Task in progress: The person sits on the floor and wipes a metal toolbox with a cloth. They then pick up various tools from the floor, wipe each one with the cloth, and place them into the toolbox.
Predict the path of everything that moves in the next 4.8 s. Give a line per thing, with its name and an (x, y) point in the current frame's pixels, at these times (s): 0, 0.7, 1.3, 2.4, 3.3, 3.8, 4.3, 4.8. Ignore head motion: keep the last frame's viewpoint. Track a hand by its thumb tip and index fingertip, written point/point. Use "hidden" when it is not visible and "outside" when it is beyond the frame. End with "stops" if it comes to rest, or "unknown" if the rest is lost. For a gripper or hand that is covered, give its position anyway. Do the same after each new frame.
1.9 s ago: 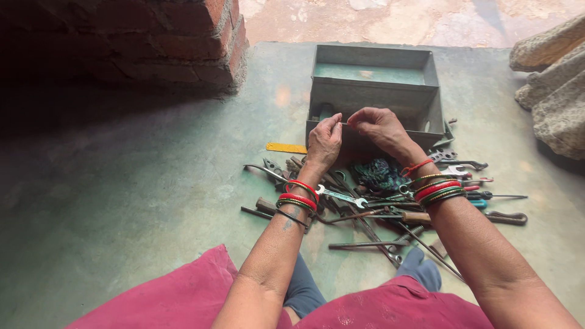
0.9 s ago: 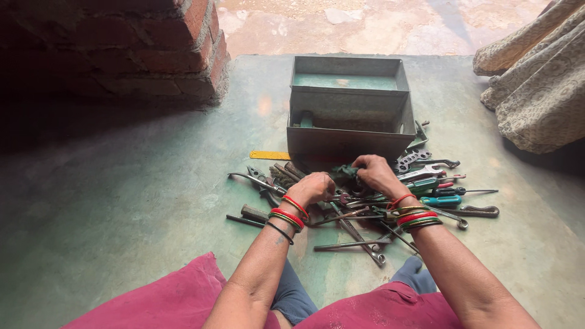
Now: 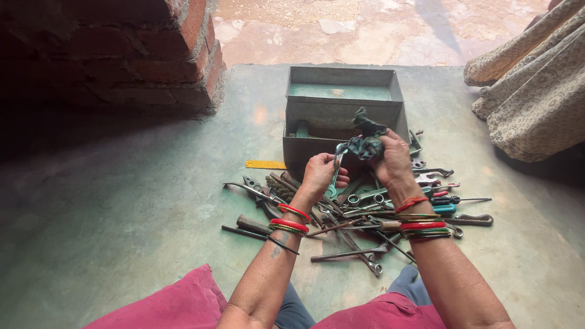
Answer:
dark blue-green cloth rag: (367, 140) (351, 140) (366, 134) (326, 150) (326, 155) (343, 136) (332, 143) (350, 153)
small silver open-ended wrench: (336, 170) (333, 149) (338, 161) (336, 142) (335, 134) (339, 135) (347, 143) (354, 134)
left hand: (340, 157)/(342, 161) (334, 139)/(338, 137) (341, 144)/(347, 147) (301, 126)/(342, 139) (293, 123)/(341, 124) (312, 130)/(340, 125) (343, 141)/(326, 129) (341, 132)/(359, 128)
right hand: (374, 136)/(369, 126) (359, 140)/(352, 130) (380, 122)/(377, 113) (329, 159)/(328, 149) (333, 161)/(328, 150) (347, 143)/(348, 132) (352, 139)/(341, 140) (362, 132)/(361, 127)

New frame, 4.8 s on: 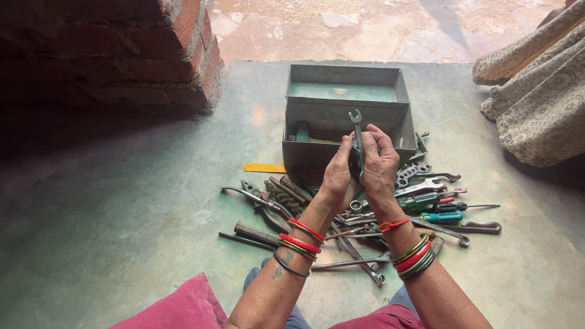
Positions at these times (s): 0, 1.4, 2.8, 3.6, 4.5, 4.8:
dark blue-green cloth rag: (355, 160) (343, 138) (315, 122) (357, 144) (343, 139) (342, 137)
small silver open-ended wrench: (358, 139) (344, 126) (331, 147) (347, 130) (338, 130) (342, 128)
left hand: (345, 138)/(364, 132) (352, 145)/(348, 128) (322, 130)/(321, 116) (359, 154)/(358, 132) (341, 144)/(341, 125) (345, 139)/(342, 124)
right hand: (367, 137)/(365, 131) (353, 149)/(350, 145) (341, 163)/(335, 157) (359, 150)/(352, 143) (348, 155)/(340, 146) (353, 155)/(347, 145)

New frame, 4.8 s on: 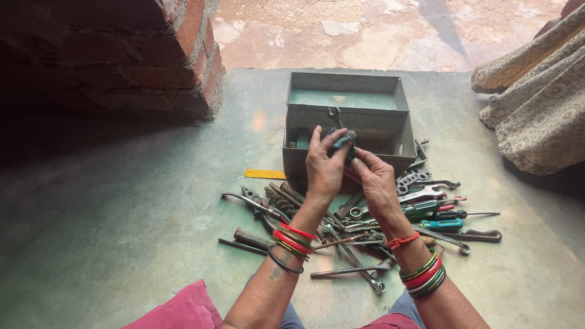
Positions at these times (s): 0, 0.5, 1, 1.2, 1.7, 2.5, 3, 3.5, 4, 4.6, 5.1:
dark blue-green cloth rag: (344, 143) (364, 171) (368, 159) (340, 142) (327, 143) (333, 194) (333, 194) (333, 194) (323, 190) (335, 183) (354, 166)
small silver open-ended wrench: (344, 133) (375, 158) (362, 150) (362, 147) (352, 148) (346, 125) (339, 145) stops
long flat metal file: hidden hidden hidden hidden hidden hidden hidden hidden hidden (315, 189) (336, 176)
left hand: (347, 145)/(343, 130) (368, 176)/(362, 174) (363, 163)/(364, 146) (342, 152)/(343, 134) (329, 148)/(330, 134) (323, 111)/(323, 110) (326, 110)/(324, 114) (317, 141)/(325, 147) (310, 198)/(315, 194) (309, 191)/(310, 189) (324, 176)/(326, 180)
right hand: (355, 160)/(349, 150) (371, 147)/(366, 145) (392, 142)/(388, 140) (393, 145)/(388, 143) (384, 147)/(379, 143) (362, 121)/(361, 119) (358, 121)/(358, 122) (335, 142)/(331, 140) (334, 199)/(321, 181) (340, 181)/(334, 170) (364, 166)/(355, 152)

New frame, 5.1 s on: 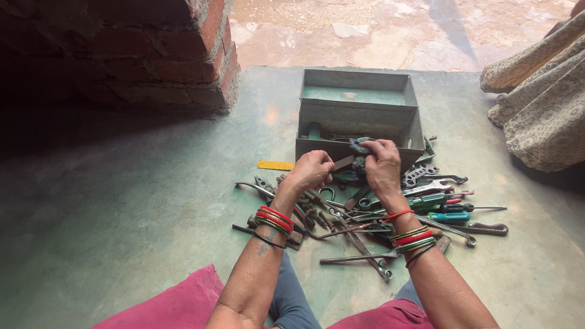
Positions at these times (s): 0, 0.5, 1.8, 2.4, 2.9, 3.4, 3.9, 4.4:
dark blue-green cloth rag: (360, 154) (373, 148) (380, 134) (377, 131) (366, 135) (362, 141) (380, 132) (350, 135)
long flat metal file: (343, 164) (349, 158) (359, 153) (360, 150) (355, 151) (356, 149) (362, 148) (345, 152)
left hand: (331, 163)/(332, 168) (333, 165)/(337, 167) (344, 157)/(348, 156) (345, 155)/(350, 155) (343, 156)/(345, 148) (344, 155)/(347, 146) (355, 152)/(359, 151) (335, 137)/(348, 141)
right hand: (370, 154)/(361, 141) (385, 135)/(388, 122) (375, 147)/(379, 135) (370, 144)/(372, 135) (367, 147)/(368, 132) (361, 155)/(357, 140) (382, 136)/(383, 128) (354, 138)/(358, 120)

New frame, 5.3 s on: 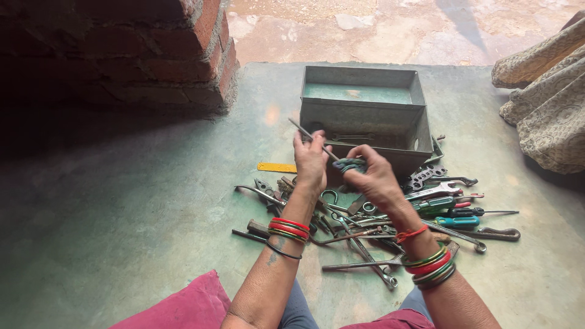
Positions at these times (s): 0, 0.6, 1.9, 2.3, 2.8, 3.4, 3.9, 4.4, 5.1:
dark blue-green cloth rag: (349, 165) (394, 132) (383, 137) (370, 138) (347, 148) (361, 174) (333, 136) (328, 154) (311, 195)
long flat metal file: (324, 149) (364, 149) (363, 155) (359, 152) (350, 156) (365, 151) (369, 147) (382, 142) (361, 124)
left hand: (314, 132)/(302, 126) (358, 158)/(356, 153) (349, 160)/(353, 154) (348, 157)/(350, 151) (332, 139)/(346, 144) (367, 164)/(365, 162) (331, 128)/(329, 120) (338, 159)/(338, 145) (328, 126)/(333, 123)
right hand: (345, 174)/(348, 161) (393, 135)/(399, 124) (386, 141)/(385, 127) (376, 146)/(375, 130) (349, 161)/(346, 144) (377, 140)/(372, 142) (403, 135)/(401, 137) (424, 131)/(421, 133) (388, 122)/(381, 126)

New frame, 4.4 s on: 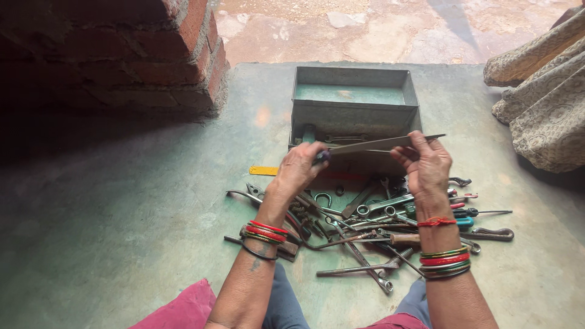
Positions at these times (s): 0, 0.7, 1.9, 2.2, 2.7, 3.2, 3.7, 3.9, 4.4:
dark blue-green cloth rag: (321, 157) (305, 198) (305, 198) (309, 190) (319, 173) (330, 178) (337, 180) (336, 179) (344, 182)
long flat metal file: (375, 145) (354, 126) (349, 149) (349, 149) (349, 149) (349, 149) hidden hidden hidden
left hand: (331, 163)/(330, 149) (320, 128)/(326, 125) (305, 188)/(289, 175) (297, 184)/(297, 179) (304, 166)/(306, 160) (307, 200)/(309, 193) (299, 191)/(304, 188) (305, 194)/(308, 191) (313, 183)/(316, 175)
right hand: (416, 133)/(414, 135) (381, 123)/(374, 127) (312, 170)/(308, 168) (312, 183)/(310, 174) (320, 176)/(315, 163) (335, 181)/(329, 168) (343, 183)/(337, 170) (341, 181)/(335, 170) (353, 182)/(346, 171)

